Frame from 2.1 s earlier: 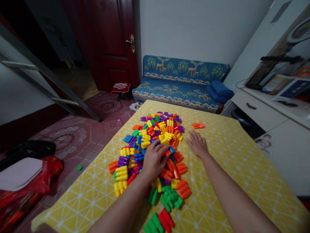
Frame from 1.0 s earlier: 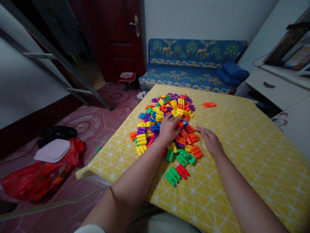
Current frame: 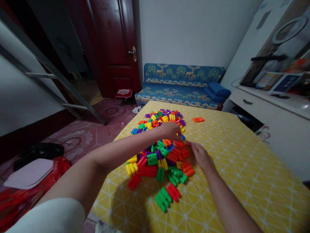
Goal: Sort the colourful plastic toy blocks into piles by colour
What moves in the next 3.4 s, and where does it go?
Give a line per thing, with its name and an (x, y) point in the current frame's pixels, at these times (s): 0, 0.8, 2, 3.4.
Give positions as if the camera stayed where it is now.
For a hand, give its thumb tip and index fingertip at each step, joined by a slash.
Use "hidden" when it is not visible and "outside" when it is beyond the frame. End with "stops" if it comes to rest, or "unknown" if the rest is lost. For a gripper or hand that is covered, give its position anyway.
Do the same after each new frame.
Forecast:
orange toy block: hidden hidden (172, 141) (192, 142)
left hand: (181, 140)/(179, 138) (176, 152)/(178, 146) (170, 144)/(173, 135) unknown
right hand: (192, 144)/(186, 143) (172, 123)/(172, 118) (174, 140)/(173, 139) (195, 140)/(195, 141)

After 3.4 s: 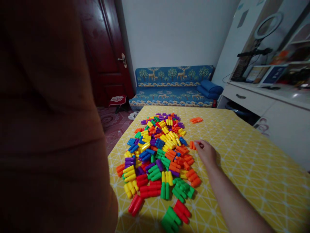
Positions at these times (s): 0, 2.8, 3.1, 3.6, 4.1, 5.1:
orange toy block: (193, 145) (206, 124) (206, 123) (203, 120) stops
bunch of yellow toy blocks: hidden hidden hidden hidden (178, 139) (205, 140)
right hand: (196, 144)/(196, 144) (207, 135)/(211, 130) (198, 131)/(204, 126) (194, 131)/(195, 126) (184, 142)/(183, 133) (200, 138)/(201, 138)

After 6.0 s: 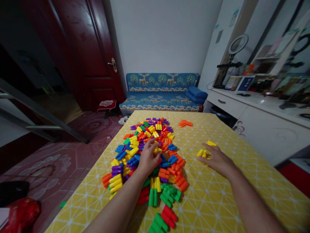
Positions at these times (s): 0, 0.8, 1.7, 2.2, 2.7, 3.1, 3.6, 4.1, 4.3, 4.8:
bunch of yellow toy blocks: (205, 151) (203, 145) (204, 128) (205, 124) (207, 125) stops
left hand: (158, 152)/(162, 146) (159, 152)/(162, 146) (159, 152)/(162, 147) (159, 152)/(162, 147) (159, 151)/(162, 147) (159, 151)/(162, 146) (163, 154)/(165, 147) (167, 162)/(168, 147) (165, 160)/(167, 148) (163, 156)/(165, 153)
right hand: (199, 156)/(202, 145) (204, 148)/(215, 141) (201, 129)/(204, 125) (200, 125)/(206, 121) (198, 129)/(208, 126) (189, 143)/(195, 138) (172, 157)/(169, 146) (170, 160)/(168, 146) (168, 161)/(165, 147) (168, 157)/(165, 150)

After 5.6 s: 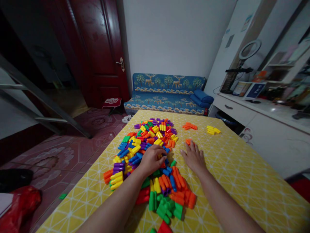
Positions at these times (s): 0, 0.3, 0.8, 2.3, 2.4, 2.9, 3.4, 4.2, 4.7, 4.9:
orange toy block: (188, 142) (188, 131) stops
yellow toy block: hidden hidden hidden hidden hidden hidden hidden (161, 129) (160, 145) (156, 141)
left hand: (166, 157)/(168, 155) (166, 157)/(168, 155) (165, 157)/(168, 155) (164, 151)/(163, 136) (164, 151)/(163, 136) (161, 150)/(161, 136) (161, 150)/(160, 136) (161, 148)/(160, 136) (163, 149)/(164, 144) (157, 145)/(158, 139)
right hand: (182, 150)/(186, 143) (182, 138)/(187, 133) (182, 138)/(188, 132) (164, 146)/(162, 135) (165, 143)/(162, 133) (171, 122)/(171, 122) (169, 129)/(164, 130) (167, 133)/(166, 130) (169, 151)/(170, 146) (171, 150)/(170, 147)

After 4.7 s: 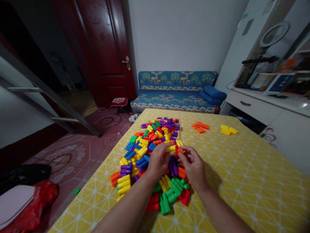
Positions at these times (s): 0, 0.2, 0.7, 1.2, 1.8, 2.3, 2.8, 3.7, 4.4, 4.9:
yellow toy block: (171, 149) (167, 145) (178, 151) (229, 146) (234, 136) (233, 135) (235, 136) stops
purple toy block: hidden hidden hidden (189, 157) (189, 157) (189, 157) (189, 157) (180, 157) (184, 153) (182, 156)
left hand: (172, 152)/(173, 146) (166, 148)/(167, 141) (173, 153)/(171, 143) (172, 152)/(172, 143) (170, 151)/(171, 143) (171, 152)/(174, 148) (181, 167)/(182, 158) (170, 150)/(172, 143) (166, 152)/(174, 147) (174, 161)/(176, 148)
right hand: (180, 154)/(180, 149) (182, 154)/(181, 150) (177, 155)/(178, 150) (233, 147)/(238, 144) (223, 144)/(232, 139) (220, 142)/(230, 138) (196, 150)/(196, 144) (182, 157)/(181, 154) (191, 151)/(184, 149) (185, 164)/(186, 147)

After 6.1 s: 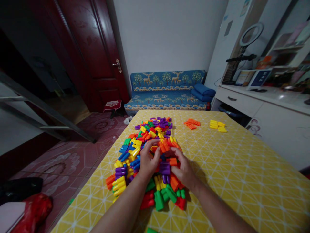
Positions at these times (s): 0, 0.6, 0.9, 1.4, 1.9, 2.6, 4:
orange toy block: (165, 146) (185, 140) (201, 136) (199, 130) (198, 126) stops
left hand: (158, 148)/(159, 142) (164, 150)/(165, 144) (164, 150)/(165, 144) (164, 150)/(165, 145) (164, 150)/(166, 145) (164, 151)/(168, 150) (168, 154)/(167, 142)
right hand: (172, 166)/(167, 149) (188, 143)/(189, 140) (203, 142)/(207, 138) (199, 136)/(200, 132) (192, 130)/(202, 126) (176, 150)/(178, 139) (171, 151)/(170, 143)

